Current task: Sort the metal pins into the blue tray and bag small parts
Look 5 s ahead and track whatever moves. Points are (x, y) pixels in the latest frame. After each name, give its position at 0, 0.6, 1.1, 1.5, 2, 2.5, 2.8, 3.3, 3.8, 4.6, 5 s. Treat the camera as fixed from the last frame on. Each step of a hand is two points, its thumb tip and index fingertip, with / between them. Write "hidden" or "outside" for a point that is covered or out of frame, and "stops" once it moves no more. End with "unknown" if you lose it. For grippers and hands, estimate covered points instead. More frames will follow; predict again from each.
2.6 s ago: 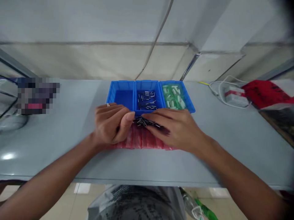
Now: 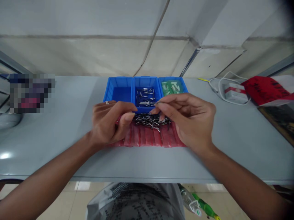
left hand: (133, 112)/(135, 112) (132, 109)/(135, 111) (133, 110)/(134, 114) (145, 122)/(149, 109) (141, 118)/(147, 110) (138, 114)/(139, 112) (139, 116)/(137, 115) (127, 107)/(132, 114) (131, 108)/(133, 117) (145, 122)/(146, 115) (141, 117)/(143, 117)
right hand: (160, 105)/(162, 99) (150, 122)/(142, 121) (154, 115)/(139, 109) (156, 111)/(149, 92) (151, 115)/(152, 111) (157, 113)/(160, 108) (155, 115)/(158, 110) (149, 120)/(143, 115) (149, 122)/(140, 125) (149, 119)/(154, 98) (156, 112)/(153, 103)

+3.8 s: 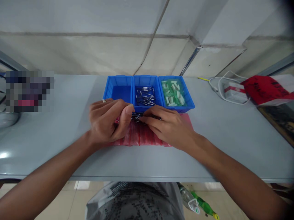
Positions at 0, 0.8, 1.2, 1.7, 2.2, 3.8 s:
small black and silver metal pin: hidden hidden (151, 116) (148, 110) (144, 109) hidden
left hand: (130, 107)/(133, 116) (145, 121)/(146, 114) (141, 116)/(143, 116) (140, 114)/(137, 110) (138, 111)/(133, 110) (135, 115)/(133, 108)
right hand: (149, 122)/(139, 124) (149, 118)/(154, 97) (156, 111)/(153, 102) (156, 111)/(160, 106) (156, 112)/(159, 107) (150, 116)/(140, 114)

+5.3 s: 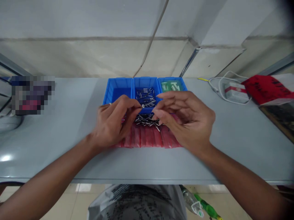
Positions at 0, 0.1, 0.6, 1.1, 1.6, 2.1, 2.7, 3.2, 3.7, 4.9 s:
small black and silver metal pin: hidden (150, 109) (150, 111) (145, 114) (147, 113) (144, 116) hidden hidden hidden hidden
left hand: (138, 111)/(139, 109) (139, 112)/(140, 110) (139, 114)/(141, 111) (137, 114)/(136, 115) (141, 115)/(139, 114) (135, 118)/(136, 121) (118, 82)/(128, 76) (119, 85)/(133, 82) (115, 79)/(133, 87) (143, 118)/(143, 119)
right hand: (156, 113)/(155, 100) (154, 116)/(151, 105) (156, 114)/(151, 108) (156, 116)/(152, 113) (157, 116)/(158, 110) (155, 116)/(157, 111) (130, 129)/(126, 127) (118, 123)/(117, 124) (122, 124)/(123, 129) (154, 116)/(155, 112)

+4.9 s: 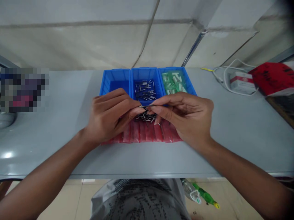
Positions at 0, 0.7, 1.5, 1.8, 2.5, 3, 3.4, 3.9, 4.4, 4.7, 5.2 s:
left hand: (142, 112)/(142, 113) (140, 106)/(134, 108) (139, 108)/(133, 110) (125, 98)/(127, 110) (129, 101)/(124, 115) (145, 116)/(144, 107) (140, 110)/(137, 111) (141, 111)/(137, 107) (131, 103)/(128, 110) (138, 104)/(139, 93) (136, 106)/(138, 101)
right hand: (153, 109)/(154, 104) (152, 110)/(155, 103) (155, 110)/(158, 103) (169, 94)/(168, 82) (152, 115)/(141, 117) (155, 107)/(156, 104) (154, 111)/(155, 105) (155, 110)/(158, 103) (166, 94)/(161, 79) (163, 102)/(155, 96) (150, 120)/(144, 114)

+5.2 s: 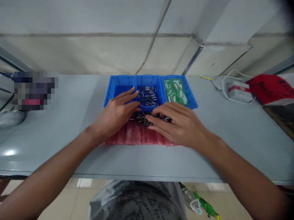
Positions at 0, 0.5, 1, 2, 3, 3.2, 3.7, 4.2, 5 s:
left hand: (139, 109)/(141, 105) (140, 107)/(143, 103) (147, 117)/(149, 114) (137, 108)/(132, 120) (147, 119)/(145, 116) (147, 117)/(148, 114) (140, 111)/(147, 109) (146, 117)/(147, 113) (145, 117)/(141, 117)
right hand: (152, 124)/(147, 117) (153, 121)/(143, 118) (158, 114)/(159, 110) (166, 103)/(165, 92) (159, 111)/(153, 110) (157, 112)/(161, 110) (159, 114)/(162, 106) (160, 113)/(164, 108) (160, 115)/(161, 109)

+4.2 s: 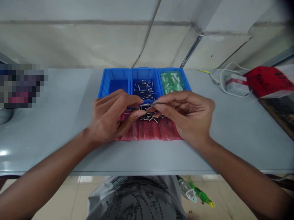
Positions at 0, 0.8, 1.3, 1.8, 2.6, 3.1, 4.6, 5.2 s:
left hand: (142, 112)/(142, 107) (140, 111)/(137, 112) (135, 100)/(133, 104) (136, 103)/(138, 99) (145, 113)/(149, 104) (141, 106)/(143, 99) (131, 96)/(130, 105) (131, 96)/(130, 105)
right hand: (156, 107)/(160, 101) (156, 109)/(157, 102) (150, 117)/(141, 110) unknown

